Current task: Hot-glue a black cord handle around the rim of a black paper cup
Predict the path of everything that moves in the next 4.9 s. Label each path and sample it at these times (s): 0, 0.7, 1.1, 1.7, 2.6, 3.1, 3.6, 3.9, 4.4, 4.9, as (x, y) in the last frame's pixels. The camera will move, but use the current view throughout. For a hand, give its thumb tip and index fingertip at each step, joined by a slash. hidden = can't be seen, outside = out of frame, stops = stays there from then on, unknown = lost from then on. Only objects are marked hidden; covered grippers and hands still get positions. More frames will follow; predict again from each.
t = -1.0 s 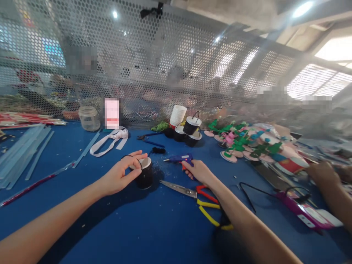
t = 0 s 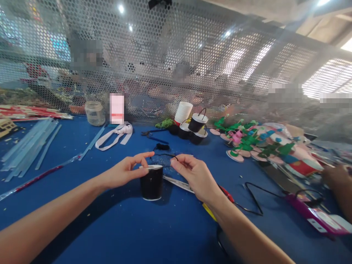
black paper cup: (151, 183) (151, 185) (152, 186) (150, 185) (142, 198) (151, 185) (149, 189) (148, 191) (153, 187) (154, 182)
black cord: (163, 155) (165, 167) (164, 165) (159, 167) (157, 177) (163, 174) (161, 176) (159, 176) (165, 166) (149, 156)
left hand: (150, 170)/(145, 175) (149, 172)/(145, 177) (149, 175)/(145, 178) (145, 175)/(141, 176) (149, 189)/(144, 186) (149, 182)/(146, 180) (153, 182)/(151, 180) (153, 182)/(149, 182) (154, 176)/(149, 178) (153, 177)/(148, 179)
right hand: (171, 162)/(172, 167) (171, 169)/(172, 176) (168, 168)/(169, 174) (163, 169)/(168, 175) (158, 178)/(161, 181) (166, 175)/(170, 179) (163, 178)/(167, 183) (162, 177)/(167, 181) (175, 153)/(177, 157) (169, 140)/(170, 145)

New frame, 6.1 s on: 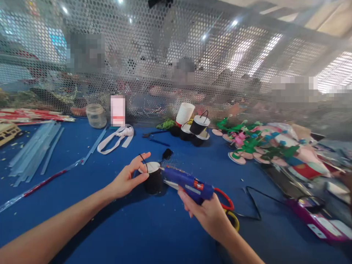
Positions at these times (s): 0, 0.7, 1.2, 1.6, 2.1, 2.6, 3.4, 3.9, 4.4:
blue hot glue gun: (188, 184) (183, 189) (184, 187) (184, 187) (186, 183) (182, 187) (186, 185) (184, 179) hidden
right hand: (177, 190)/(178, 195) (176, 196)/(176, 196) (178, 192)/(177, 195) (178, 191)/(178, 195) (178, 189)/(180, 196) (177, 192)/(176, 197) (178, 190)/(184, 203) (178, 184)/(184, 198) unknown

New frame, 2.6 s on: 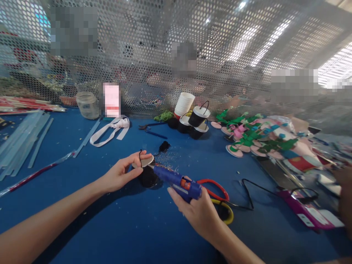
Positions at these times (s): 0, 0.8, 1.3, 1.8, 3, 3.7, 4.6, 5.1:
blue hot glue gun: (178, 182) (181, 179) (179, 173) hidden (179, 181) (195, 144) (191, 150) (191, 150)
left hand: (142, 168)/(139, 172) (143, 169)/(139, 174) (143, 169)/(139, 173) (142, 169)/(138, 173) (143, 169)/(139, 174) (141, 168)/(137, 171) (140, 175)/(138, 178) (141, 174)/(138, 177)
right hand: (172, 187)/(171, 191) (173, 184)/(179, 198) (173, 178)/(179, 192) unknown

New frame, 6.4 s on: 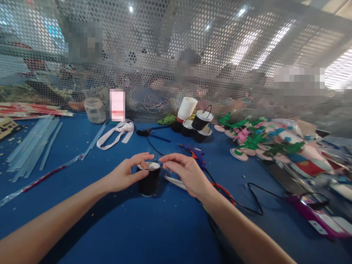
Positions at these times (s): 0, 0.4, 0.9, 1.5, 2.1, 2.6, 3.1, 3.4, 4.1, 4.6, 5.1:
black paper cup: (149, 180) (149, 179) (149, 179) (148, 180) (144, 184) (149, 181) (149, 183) (152, 178) (152, 170) stops
blue hot glue gun: (195, 153) (195, 153) (195, 153) (195, 153) (195, 153) (195, 153) (195, 153) (195, 153) (196, 152) (196, 145) (181, 173)
black cord: (157, 152) (161, 154) (160, 157) (155, 160) (151, 160) (154, 159) (154, 159) (151, 157) (148, 150) (149, 153) (147, 153)
left hand: (148, 172)/(146, 173) (148, 171)/(145, 173) (147, 172)/(144, 175) (146, 172)/(142, 175) (151, 178)/(148, 177) (152, 175)/(150, 175) (153, 173)/(151, 176) (152, 169)/(147, 172) (147, 165)/(143, 166) stops
right hand: (165, 162)/(160, 162) (164, 171)/(162, 169) (164, 167)/(164, 171) (161, 168)/(162, 172) (158, 173)/(159, 177) (161, 173)/(161, 179) (160, 173)/(158, 177) (177, 157)/(171, 153) (199, 156)/(200, 156) (192, 159)/(194, 157) (174, 179)/(174, 187)

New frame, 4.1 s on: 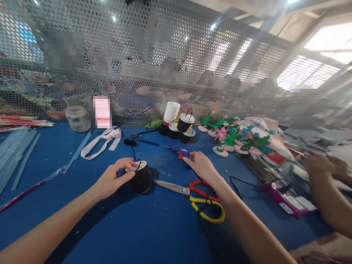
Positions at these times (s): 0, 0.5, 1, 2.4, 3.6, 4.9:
blue hot glue gun: (183, 154) (180, 148) (167, 176) (166, 181) (168, 174) (168, 175)
right hand: (185, 158)/(186, 158) (178, 162)/(179, 160) (161, 184)/(163, 191) (160, 188)/(167, 194) (163, 181)/(171, 192) (163, 182)/(168, 190)

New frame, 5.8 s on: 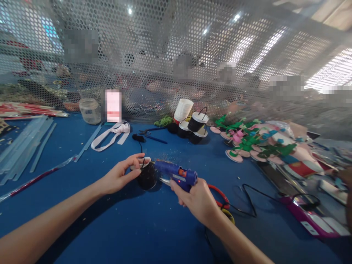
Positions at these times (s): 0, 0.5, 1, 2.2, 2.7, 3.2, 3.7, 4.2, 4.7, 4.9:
black paper cup: (146, 174) (147, 175) (147, 175) (146, 175) (146, 175) (146, 175) (144, 174) (144, 182) (147, 205) (145, 207)
blue hot glue gun: (177, 175) (176, 178) (174, 180) (174, 181) (174, 181) (176, 177) (184, 157) (177, 158) (186, 168) hidden
black cord: (142, 155) (142, 154) (142, 154) (142, 154) (142, 154) (142, 154) (142, 153) (145, 157) (150, 180) (153, 181)
left hand: (141, 169)/(137, 174) (141, 170)/(136, 174) (141, 170)/(136, 174) (141, 171)/(137, 175) (141, 170)/(136, 175) (141, 170)/(136, 174) (139, 169)/(136, 172) (140, 181)/(139, 184) (144, 194)/(141, 195) (145, 190)/(139, 192)
right hand: (170, 181)/(174, 190) (168, 183)/(174, 189) (167, 186)/(172, 193) (167, 187)/(171, 195) (167, 188)/(171, 193) (169, 184)/(174, 192) (179, 165)/(182, 167) (178, 158)/(182, 166) (152, 175)/(149, 178) (158, 178)/(160, 185)

